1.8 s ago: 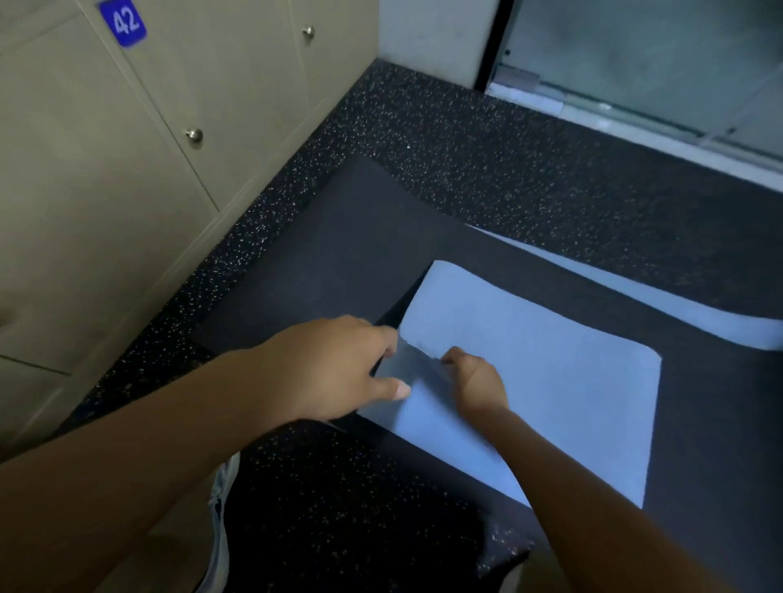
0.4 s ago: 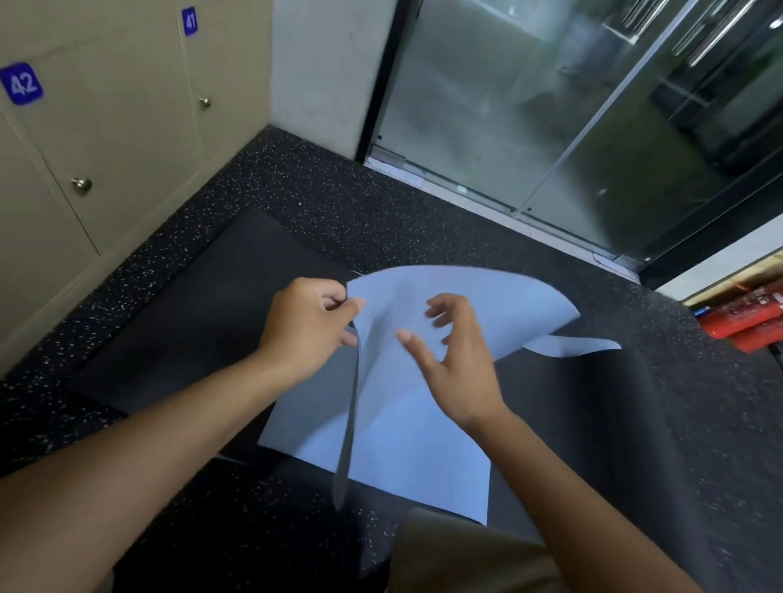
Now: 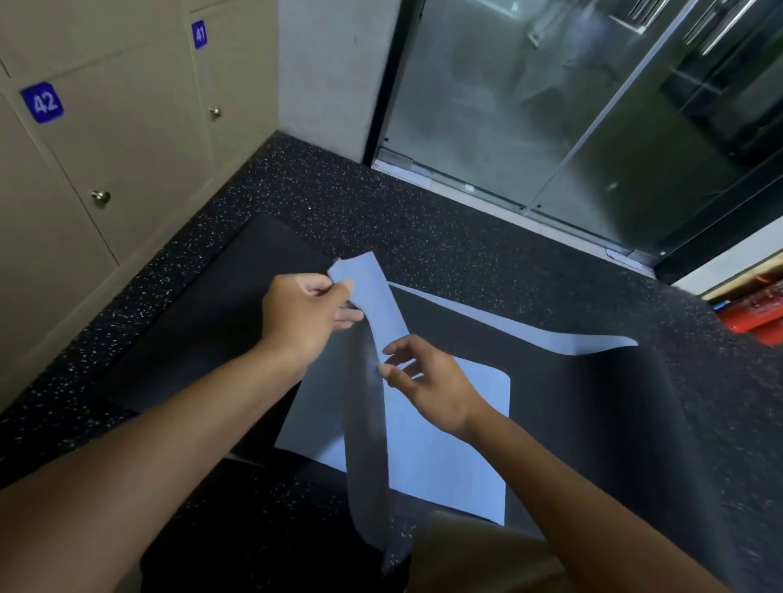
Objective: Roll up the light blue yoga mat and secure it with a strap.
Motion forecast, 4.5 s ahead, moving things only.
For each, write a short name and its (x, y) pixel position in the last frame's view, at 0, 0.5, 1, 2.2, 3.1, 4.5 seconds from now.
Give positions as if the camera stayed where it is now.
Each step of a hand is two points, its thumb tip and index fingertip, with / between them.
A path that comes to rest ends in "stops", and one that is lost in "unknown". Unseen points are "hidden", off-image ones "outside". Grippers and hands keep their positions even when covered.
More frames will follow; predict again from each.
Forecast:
light blue yoga mat: (369, 373) (347, 361) (375, 400) hidden hidden hidden
left hand: (344, 286)/(344, 309) (293, 265)/(263, 220) (315, 337)/(304, 344) unknown
right hand: (378, 364)/(386, 355) (380, 338)/(382, 338) (420, 357)/(421, 347) unknown

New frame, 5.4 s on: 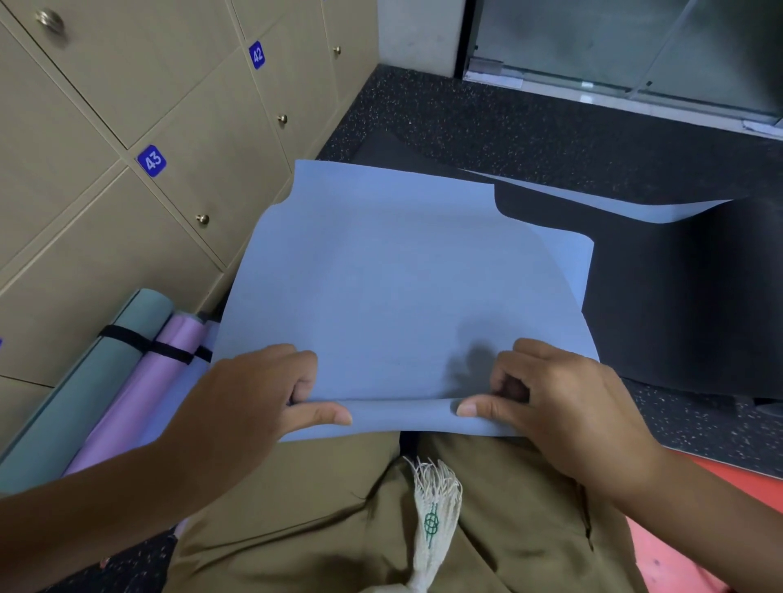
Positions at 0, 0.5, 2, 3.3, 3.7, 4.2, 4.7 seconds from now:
light blue yoga mat: (398, 306) (395, 302) (396, 280) (391, 254) (397, 250) (392, 238) (398, 233)
left hand: (351, 424)/(288, 398) (348, 409)/(313, 406) (358, 364)/(335, 369) (378, 347)/(351, 318) (370, 316)/(355, 314) (374, 286)/(369, 294) (380, 281)/(372, 276)
right hand: (461, 411)/(510, 404) (464, 394)/(481, 399) (453, 356)/(469, 353) (460, 310)/(469, 313) (461, 316)/(476, 306) (455, 278)/(474, 300) (459, 266)/(472, 271)

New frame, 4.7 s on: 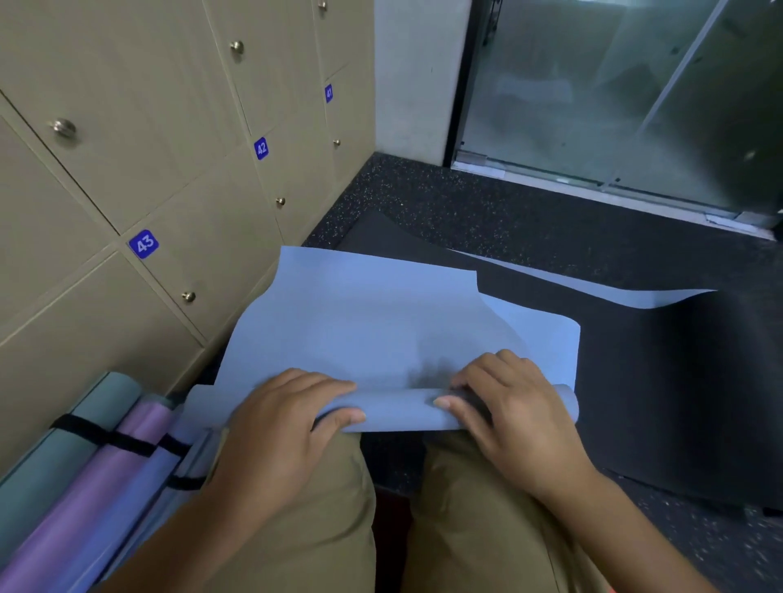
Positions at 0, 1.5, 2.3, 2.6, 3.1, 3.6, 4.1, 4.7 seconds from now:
light blue yoga mat: (382, 352) (386, 320) (390, 309) (387, 310) (406, 350) (416, 498) (413, 553) (416, 539)
left hand: (360, 408)/(352, 394) (365, 333)/(356, 336) (380, 317)/(350, 323) (385, 329)/(344, 306) (395, 420)/(354, 372) outside/(352, 557) outside outside
right hand: (444, 394)/(458, 393) (439, 341)/(443, 348) (430, 321)/(449, 328) (426, 307)/(450, 323) (449, 407)/(485, 384) outside/(507, 546) outside outside/(503, 592)

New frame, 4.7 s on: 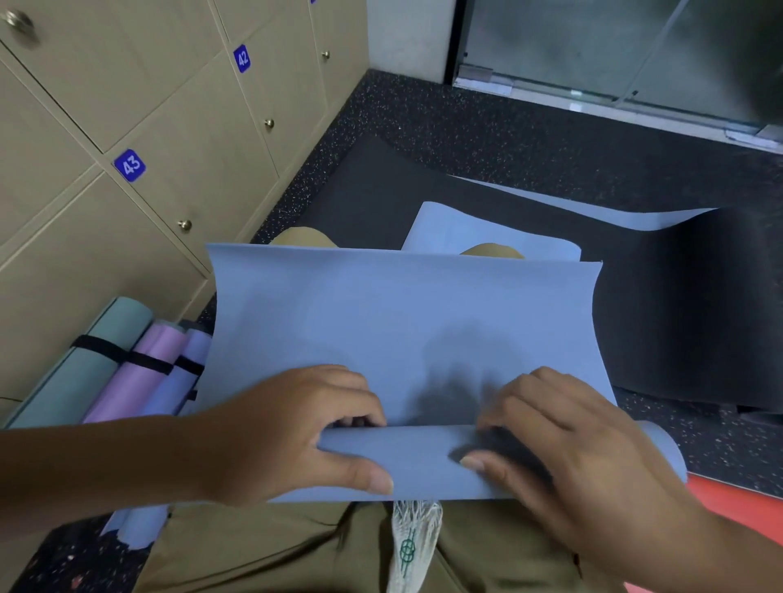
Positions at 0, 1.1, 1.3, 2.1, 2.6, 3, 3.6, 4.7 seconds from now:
light blue yoga mat: (410, 391) (410, 358) (412, 349) (408, 326) (404, 306) (403, 293) (401, 265) (491, 198)
left hand: (397, 483)/(374, 446) (394, 387)/(411, 363) (393, 364)/(407, 349) (391, 385)/(394, 309) (383, 355)/(392, 308) (387, 341)/(393, 275) (398, 308)/(367, 259) (492, 235)/(480, 216)
right hand: (467, 446)/(487, 431) (467, 403)/(471, 365) (466, 386)/(464, 352) (473, 355)/(473, 323) (452, 320)/(459, 284) (452, 294)/(458, 264) (463, 276)/(473, 238) (643, 67)/(781, 6)

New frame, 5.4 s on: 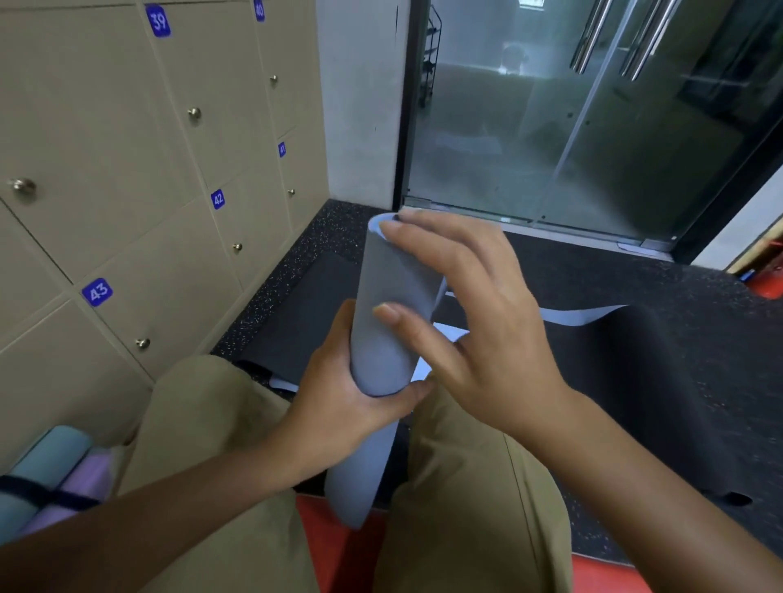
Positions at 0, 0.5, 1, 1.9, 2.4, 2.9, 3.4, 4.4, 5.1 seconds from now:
light blue yoga mat: (383, 361) (374, 420) (428, 407) (468, 410) (469, 405) (471, 403) (467, 398) (458, 401) (436, 394)
black elastic strap: hidden hidden hidden outside outside (665, 555) (663, 474) (625, 423) (583, 427)
left hand: (431, 381)/(390, 313) (415, 457)/(384, 381) (468, 429)/(437, 357) (613, 475)/(576, 416) (618, 472)/(565, 424) (608, 461)/(553, 418) (588, 446)/(536, 406) (594, 471)/(542, 414) (581, 491)/(547, 397)
right hand: (389, 292)/(398, 223) (379, 392)/(374, 321) (488, 351)/(489, 289) (691, 557)/(728, 546) outside (715, 554)/(670, 545) (662, 480)/(659, 441) (608, 461)/(606, 407) (569, 482)/(572, 403)

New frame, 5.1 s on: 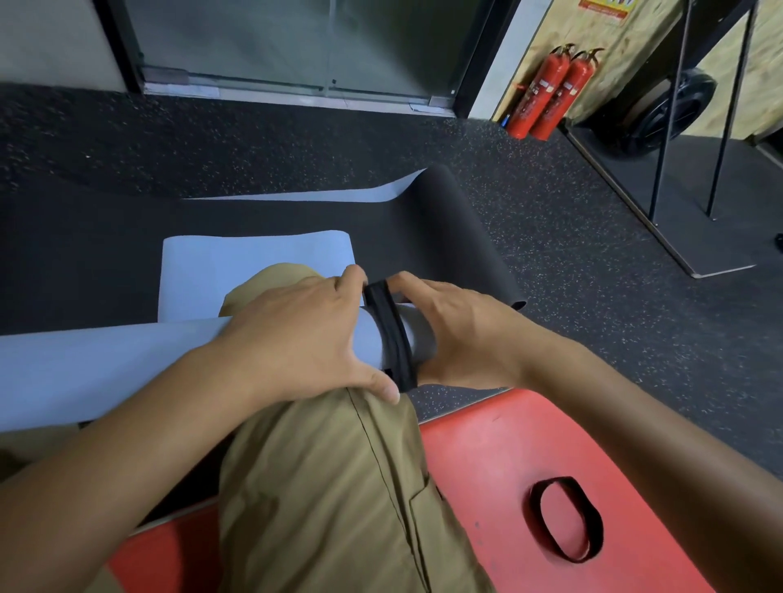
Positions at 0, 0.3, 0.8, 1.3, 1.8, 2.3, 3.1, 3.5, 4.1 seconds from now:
light blue yoga mat: (208, 361) (207, 366) (248, 356) (209, 343) outside hidden outside outside outside
black elastic strap: (391, 335) (377, 326) (344, 305) (313, 275) (21, 126) outside outside outside outside
left hand: (405, 399)/(355, 305) (394, 396)/(365, 274) (372, 373)/(347, 245) (311, 365)/(281, 256) (47, 248)/outside outside outside outside outside
right hand: (395, 387)/(382, 302) (407, 371)/(391, 285) (420, 348)/(408, 235) (409, 291)/(418, 169) (247, 177)/(230, 70) outside outside outside outside

